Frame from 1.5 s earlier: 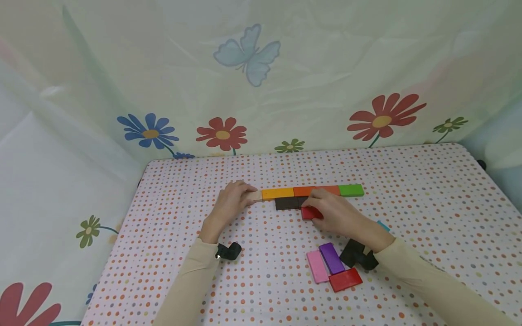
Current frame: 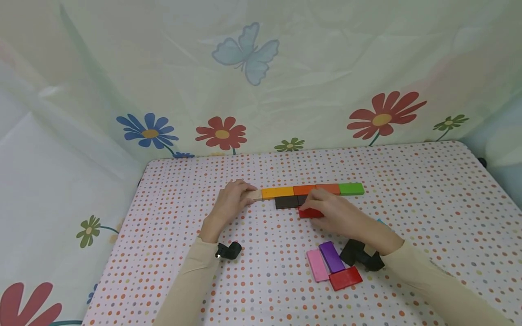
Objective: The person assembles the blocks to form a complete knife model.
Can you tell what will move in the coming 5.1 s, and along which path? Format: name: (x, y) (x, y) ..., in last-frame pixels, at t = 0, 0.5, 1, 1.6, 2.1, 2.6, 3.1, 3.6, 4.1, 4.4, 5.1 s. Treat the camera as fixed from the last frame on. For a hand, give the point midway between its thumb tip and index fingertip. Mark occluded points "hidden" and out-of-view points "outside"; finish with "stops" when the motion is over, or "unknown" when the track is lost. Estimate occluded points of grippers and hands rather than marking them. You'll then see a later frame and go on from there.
pink rectangular block: (317, 265) (317, 265) (313, 272) (301, 265) (290, 216) (286, 211) stops
right hand: (318, 219) (323, 264) (320, 274) (309, 268) (295, 222) (293, 214) (293, 215) (293, 215) (294, 215) (295, 214) (331, 226)

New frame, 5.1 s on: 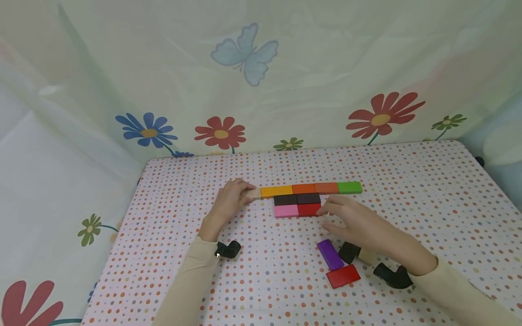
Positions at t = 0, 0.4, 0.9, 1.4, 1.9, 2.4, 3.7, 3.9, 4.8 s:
purple rectangular block: (330, 254) (330, 254) (322, 251) (315, 248) (291, 225) (285, 223) stops
right hand: (330, 224) (332, 254) (323, 255) (321, 253) (300, 227) (295, 223) (295, 223) (295, 222) (304, 219)

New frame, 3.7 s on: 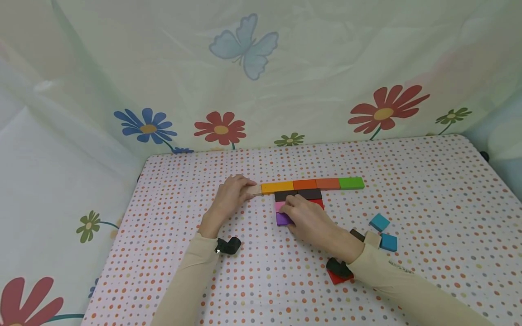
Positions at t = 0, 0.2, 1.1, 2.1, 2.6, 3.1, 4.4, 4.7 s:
dark brown rectangular block: (357, 235) (357, 235) (357, 235) (359, 251) (350, 242) (329, 225) (311, 218) (311, 218)
left hand: (267, 190) (267, 190) (266, 190) (306, 208) stops
right hand: (296, 219) (296, 219) (305, 215) (354, 252) (348, 246) (331, 227) (319, 220) (319, 220)

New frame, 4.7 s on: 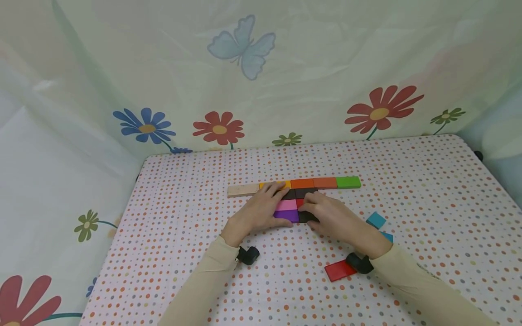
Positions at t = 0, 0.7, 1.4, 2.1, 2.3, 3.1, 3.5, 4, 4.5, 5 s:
red rectangular block: (341, 270) (341, 270) (341, 270) (338, 234) (337, 211) (332, 193) stops
right hand: (316, 219) (334, 213) (345, 274) (343, 240) (343, 217) (340, 195) (339, 194) stops

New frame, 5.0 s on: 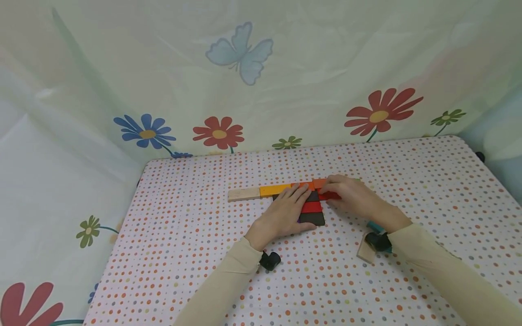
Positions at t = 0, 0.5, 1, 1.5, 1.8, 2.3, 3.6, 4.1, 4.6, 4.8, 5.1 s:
plain wooden block: (366, 249) (366, 249) (366, 249) (366, 249) (366, 249) (366, 249) (340, 224) (331, 206) (328, 207) stops
right hand: (336, 198) (334, 193) (337, 196) (343, 199) (344, 199) (357, 243) (349, 229) (344, 209) (340, 210) stops

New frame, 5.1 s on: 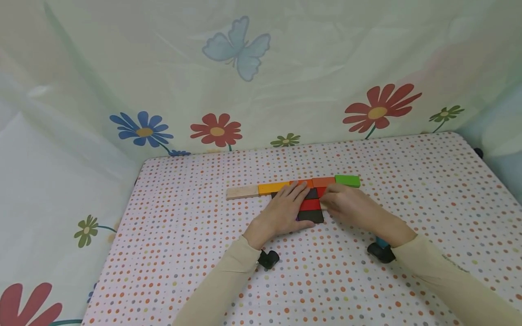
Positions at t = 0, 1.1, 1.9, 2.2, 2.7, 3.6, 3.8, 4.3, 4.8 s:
small blue square block: (375, 222) (375, 222) (375, 222) (375, 222) (375, 222) (362, 205) (359, 200) (354, 196) (357, 203)
right hand: (338, 208) (363, 187) (360, 183) (359, 183) (371, 210) (370, 209) (367, 204) (362, 200) (364, 207)

